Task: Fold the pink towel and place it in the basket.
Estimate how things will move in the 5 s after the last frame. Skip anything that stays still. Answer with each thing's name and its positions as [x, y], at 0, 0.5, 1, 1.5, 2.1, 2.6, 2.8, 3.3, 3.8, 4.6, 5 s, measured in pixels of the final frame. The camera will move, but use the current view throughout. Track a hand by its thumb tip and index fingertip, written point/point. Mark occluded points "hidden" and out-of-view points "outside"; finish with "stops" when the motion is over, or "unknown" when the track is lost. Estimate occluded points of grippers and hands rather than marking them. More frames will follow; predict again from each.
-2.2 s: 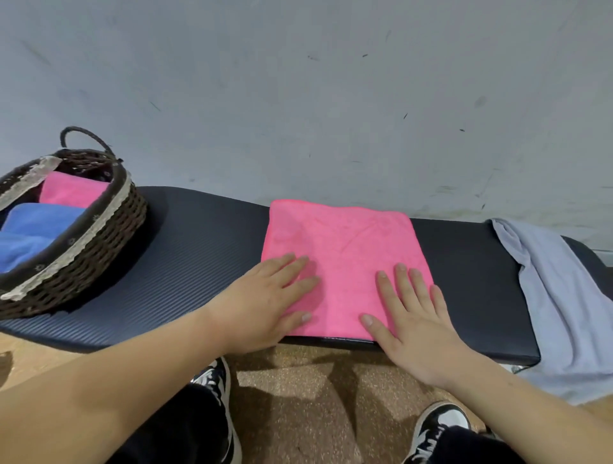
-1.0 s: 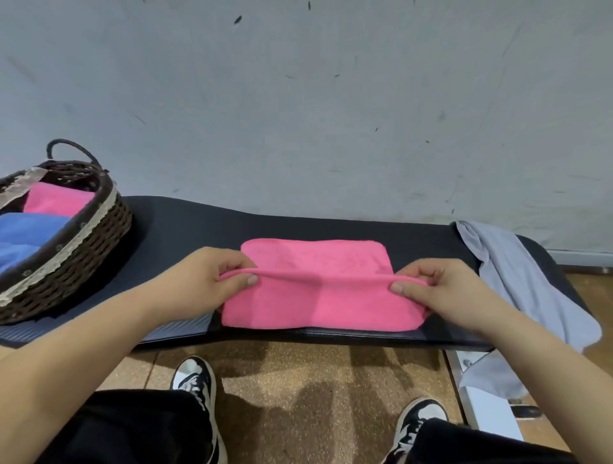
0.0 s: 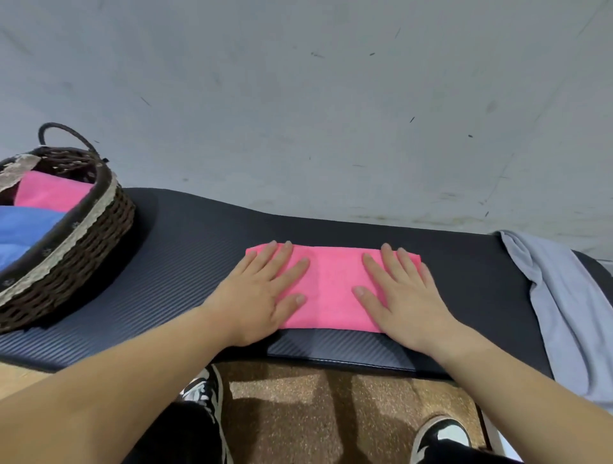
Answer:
pink towel: [331, 287] [327, 287] [313, 284] [381, 305] [379, 295] [370, 295] [366, 295] [349, 287] [365, 291] [363, 293] [326, 292]
left hand: [301, 295]/[304, 256] [279, 263]/[280, 238] [267, 235]/[264, 231] [397, 249]/[391, 251] [379, 310]/[385, 265] [357, 288]/[353, 254] [351, 291]/[340, 256] [338, 265]/[342, 239] [378, 310]/[387, 263] [349, 306]/[380, 257] [309, 319]/[316, 280]
right hand: [359, 287]/[365, 254] [366, 290]/[371, 253] [352, 298]/[359, 255] [411, 259]/[413, 288] [402, 274]/[415, 260] [388, 294]/[394, 255] [383, 305]/[390, 260] [364, 317]/[368, 265] [385, 300]/[384, 259] [373, 288]/[378, 239] [348, 299]/[346, 270]

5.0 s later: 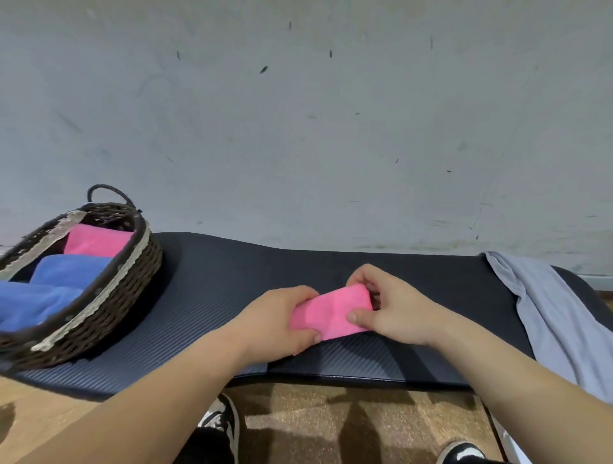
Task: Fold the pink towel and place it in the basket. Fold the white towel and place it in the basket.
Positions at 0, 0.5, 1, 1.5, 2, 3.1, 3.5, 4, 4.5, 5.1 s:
pink towel: [332, 312] outside outside [39, 230] [36, 232] hidden hidden [162, 241] stops
white towel: [560, 325] hidden hidden hidden hidden [598, 332] [505, 340] [386, 324] [383, 330] [412, 338]
left hand: [319, 336]/[323, 302] [111, 289]/[111, 257] [26, 234]/[30, 214] [94, 249]/[120, 230] [77, 255]/[116, 234] [447, 317]/[456, 296] [435, 348]/[428, 335] [342, 286]/[346, 299] [331, 285]/[326, 286] [336, 312]/[337, 297]
right hand: [351, 317]/[348, 292] [182, 286]/[177, 253] [96, 235]/[93, 211] [107, 238]/[109, 219] [126, 244]/[132, 229] [524, 318]/[530, 318] [433, 298]/[433, 304] [385, 304]/[389, 275] [405, 305]/[412, 305] [442, 309]/[471, 325]

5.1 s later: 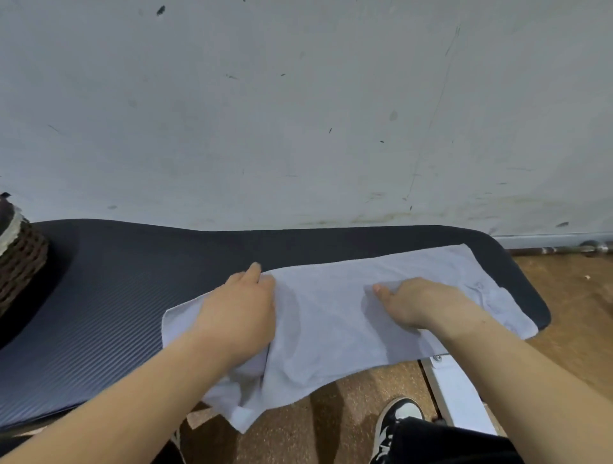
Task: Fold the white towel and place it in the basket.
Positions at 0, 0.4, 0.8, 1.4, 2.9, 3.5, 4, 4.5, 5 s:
white towel: [340, 316] [366, 303] [343, 295] [315, 291] [282, 275] [321, 271] [361, 301] [312, 278] [320, 292]
left hand: [265, 296]/[268, 280] [255, 314]/[238, 292] [230, 303]/[212, 290] [209, 299]/[195, 263] [397, 271]/[404, 243] [416, 228]/[415, 233] [430, 185]/[430, 188] [437, 292]/[421, 252] [493, 317]/[475, 280]
right hand: [374, 281]/[402, 293] [281, 300]/[306, 270] [281, 277]/[298, 258] [255, 281]/[273, 249] [425, 308]/[464, 324] [451, 293]/[462, 280] [468, 294]/[477, 316] [487, 316]/[489, 323] [465, 269]/[461, 278]

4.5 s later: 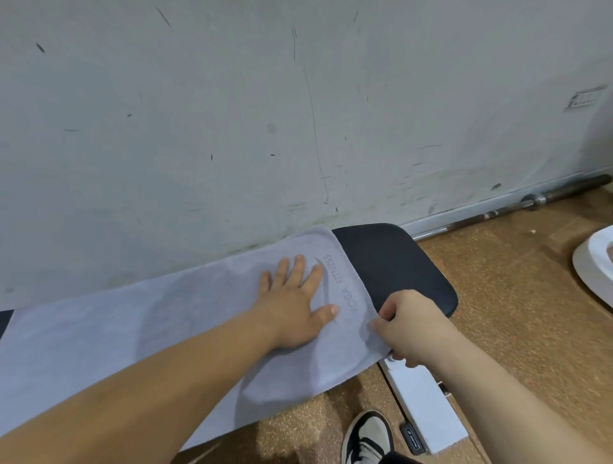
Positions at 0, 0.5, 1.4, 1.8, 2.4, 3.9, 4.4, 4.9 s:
white towel: [182, 330] [149, 359] [272, 350] [287, 335] [154, 359] [152, 361] [173, 351] [190, 357]
left hand: [334, 306]/[318, 263] [354, 333]/[338, 294] [322, 240]/[332, 240] [356, 191]/[351, 196] [112, 258]/[131, 259] [65, 415]/[29, 434] [135, 402]/[123, 340] [159, 392]/[140, 341]
right hand: [380, 322]/[382, 329] [325, 284]/[326, 293] [385, 302]/[391, 306] [415, 264]/[416, 277] [112, 343]/[118, 355] [112, 409]/[122, 340] [178, 342]/[201, 296] [203, 322]/[235, 316]

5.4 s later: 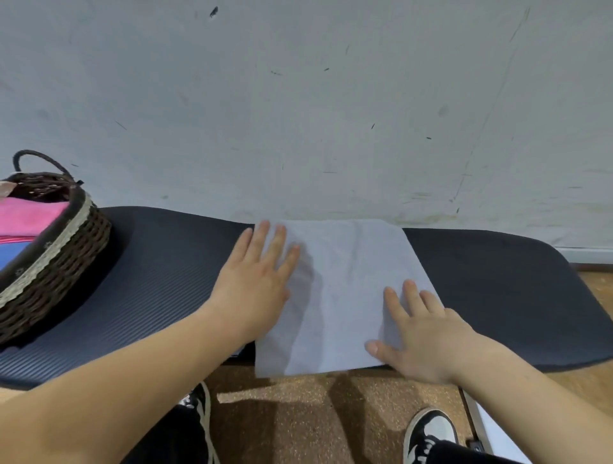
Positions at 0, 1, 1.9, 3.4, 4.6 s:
white towel: [343, 297] [344, 301] [351, 307] [335, 295] [373, 296]
left hand: [297, 285]/[298, 238] [278, 382]/[280, 351] [268, 274]/[267, 283] [316, 253]/[323, 208] [372, 298]/[375, 268]
right hand: [369, 337]/[388, 283] [421, 372]/[399, 330] [436, 276]/[439, 283] [368, 272]/[376, 242] [385, 281]/[394, 276]

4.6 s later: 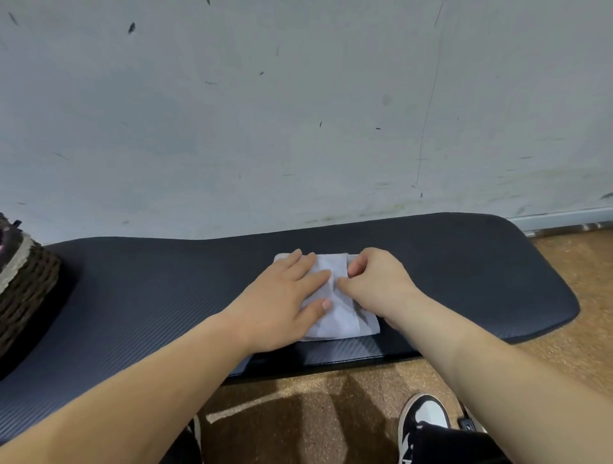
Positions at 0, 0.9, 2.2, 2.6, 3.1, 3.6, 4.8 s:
white towel: [331, 297] [334, 293] [330, 287] [333, 288] [329, 292] [262, 317] outside
left hand: [328, 300]/[330, 268] [324, 293]/[325, 266] [333, 301]/[348, 275] [343, 302]/[344, 271] [324, 317]/[333, 269] [239, 339]/[245, 278] outside
right hand: [342, 279]/[351, 273] [346, 275]/[342, 248] [342, 293]/[341, 254] [354, 266]/[349, 239] [334, 275]/[335, 247] [278, 324]/[277, 297] outside

